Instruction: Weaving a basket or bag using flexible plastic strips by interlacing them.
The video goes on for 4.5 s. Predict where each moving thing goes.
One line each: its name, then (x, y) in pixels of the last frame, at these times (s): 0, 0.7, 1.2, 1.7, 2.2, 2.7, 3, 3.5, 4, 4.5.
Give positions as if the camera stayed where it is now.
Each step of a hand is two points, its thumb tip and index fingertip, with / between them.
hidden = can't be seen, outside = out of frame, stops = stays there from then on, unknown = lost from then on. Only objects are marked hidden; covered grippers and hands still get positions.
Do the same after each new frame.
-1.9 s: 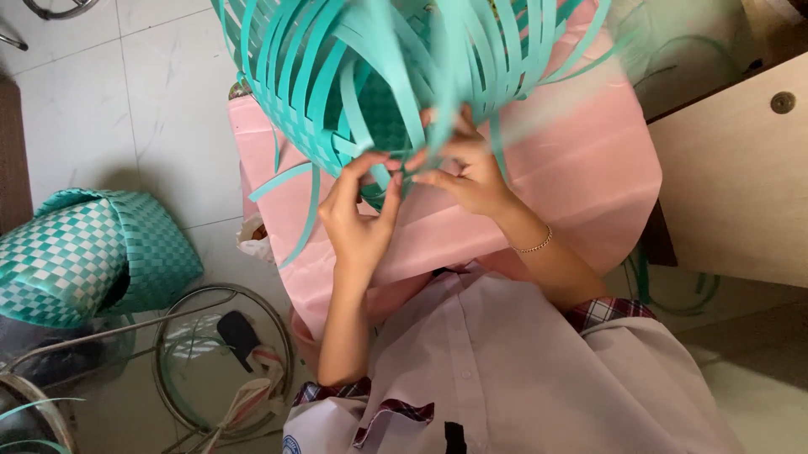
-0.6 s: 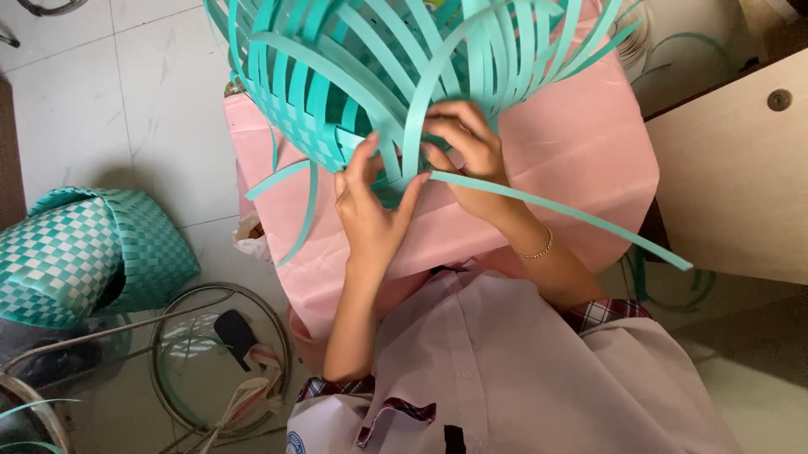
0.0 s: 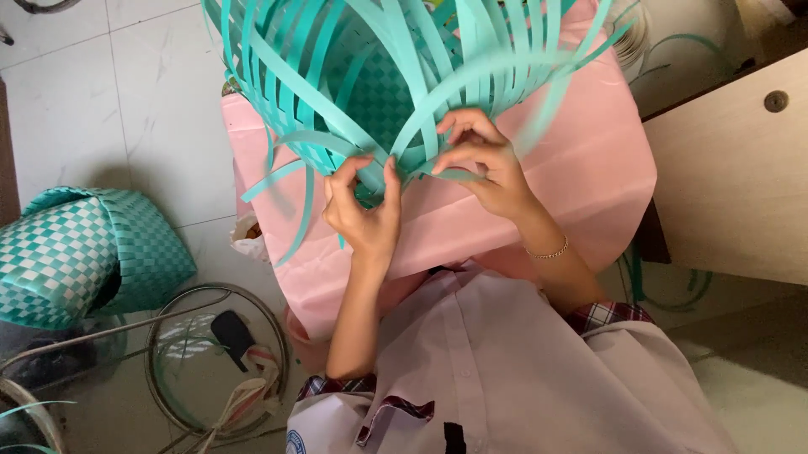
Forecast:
left hand: (387, 162)/(366, 161) (431, 155)/(342, 108) (431, 151)/(371, 92) (406, 144)/(364, 92) (399, 150)/(361, 103) (384, 179)/(310, 138) (385, 173)/(329, 163) (384, 139)/(383, 131) (379, 149)/(380, 139) (391, 169)/(396, 154)
right hand: (439, 168)/(434, 167) (459, 141)/(469, 99) (452, 144)/(471, 98) (467, 148)/(499, 100) (455, 127)/(462, 99) (428, 157)/(435, 98) (421, 148)/(434, 97) (423, 161)/(458, 100) (425, 169)/(422, 176) (427, 151)/(410, 155)

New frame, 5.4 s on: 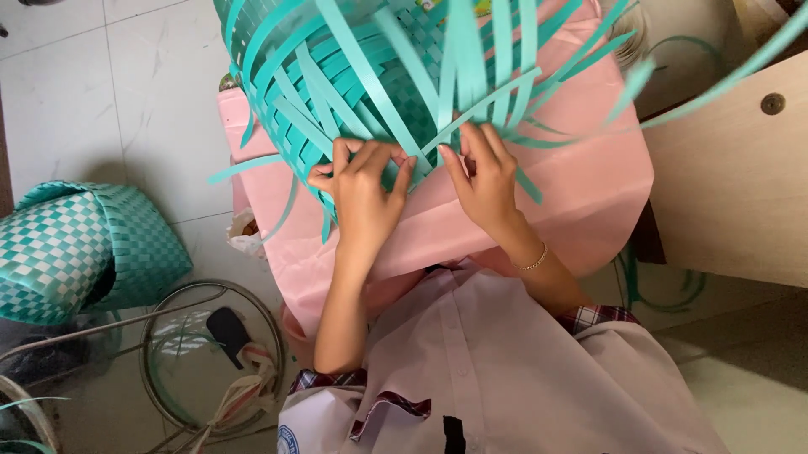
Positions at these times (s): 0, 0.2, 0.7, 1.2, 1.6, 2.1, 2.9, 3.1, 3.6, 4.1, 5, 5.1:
left hand: (406, 159)/(406, 164) (401, 154)/(401, 158) (392, 137)/(391, 139) (420, 136)/(373, 92) (408, 130)/(343, 87) (417, 144)/(342, 86) (419, 146)/(343, 92) (415, 147)/(345, 93) (410, 143)/(331, 90) stops
right hand: (448, 143)/(456, 126) (443, 130)/(441, 133) (429, 128)/(444, 136) (430, 135)/(450, 144) (445, 140)/(453, 144) (473, 123)/(470, 114) (450, 118)/(476, 100) (449, 117)/(464, 123) (464, 122)/(465, 86) (470, 108)/(486, 67) (489, 102)/(507, 63) (486, 102)/(500, 64)

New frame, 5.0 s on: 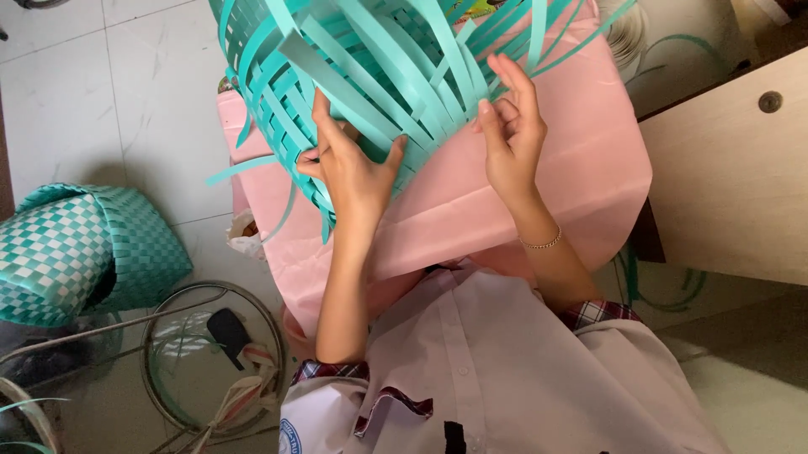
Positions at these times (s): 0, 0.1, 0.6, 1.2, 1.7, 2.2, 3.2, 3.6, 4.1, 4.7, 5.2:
left hand: (405, 143)/(323, 93) (408, 145)/(326, 93) (414, 145)/(391, 138) (375, 138)/(348, 109) (402, 225)/(301, 207) (385, 214)/(353, 221) (354, 220)/(322, 209) (381, 205)/(362, 211) (372, 211)/(325, 199) (376, 191)/(350, 174) (358, 191)/(334, 183)
right hand: (486, 102)/(503, 63) (483, 102)/(497, 65) (512, 90)/(514, 56) (529, 80)/(510, 82) (520, 95)/(516, 91) (515, 103)/(513, 103) (520, 98)/(523, 97) (519, 100)/(527, 96) (529, 94)/(531, 93) (528, 103)/(533, 101) (526, 96)/(531, 95)

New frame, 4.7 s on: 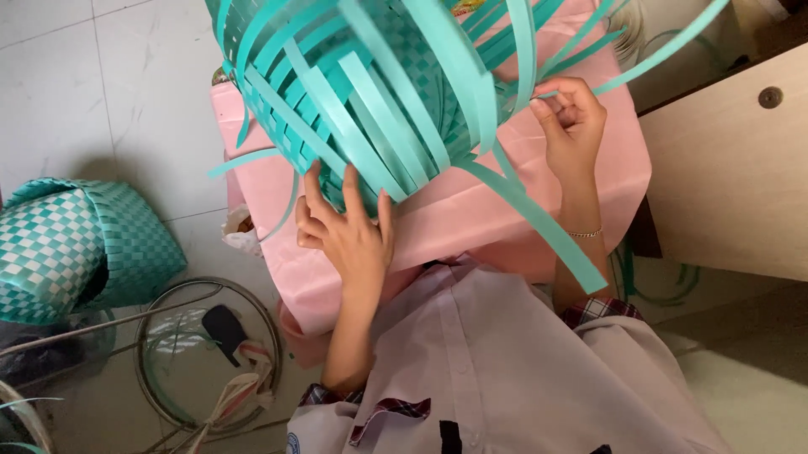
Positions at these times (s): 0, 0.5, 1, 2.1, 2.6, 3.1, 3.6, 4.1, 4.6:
left hand: (379, 188)/(353, 171) (361, 189)/(337, 181) (409, 186)/(364, 163) (392, 152)/(289, 124) (468, 175)/(431, 124) (420, 146)/(410, 98) (493, 133)/(520, 112) (460, 75)/(460, 103) (494, 129)/(436, 104)
right hand: (534, 99)/(540, 97) (532, 92)/(538, 90) (526, 93)/(533, 94) (536, 91)/(539, 94) (529, 93)/(531, 92) (530, 90)/(524, 95) (514, 77)/(507, 78) (505, 91)/(507, 98) (480, 107)/(487, 104)

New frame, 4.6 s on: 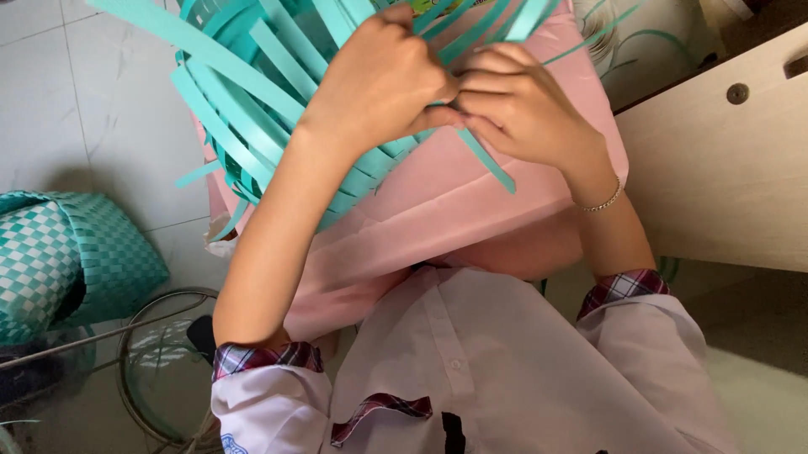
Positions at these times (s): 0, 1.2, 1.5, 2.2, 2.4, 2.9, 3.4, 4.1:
partly woven turquoise plastic basket: (326, 83) (334, 95) (331, 91) (332, 90) (333, 90) (330, 92) (347, 94) (346, 84)
left hand: (469, 131)/(411, 107) (361, 216)/(359, 222) (336, 242)/(339, 247) (325, 205)/(319, 205) (330, 216)/(322, 211) (308, 242)/(314, 246) (381, 255)/(384, 257) (395, 217)/(394, 212)
right hand: (452, 108)/(460, 106) (419, 168)/(427, 148) (437, 147)/(447, 147) (432, 153)/(457, 141) (430, 150)/(452, 125) (428, 134)/(446, 104) (456, 156)/(503, 95) (406, 210)/(418, 204)

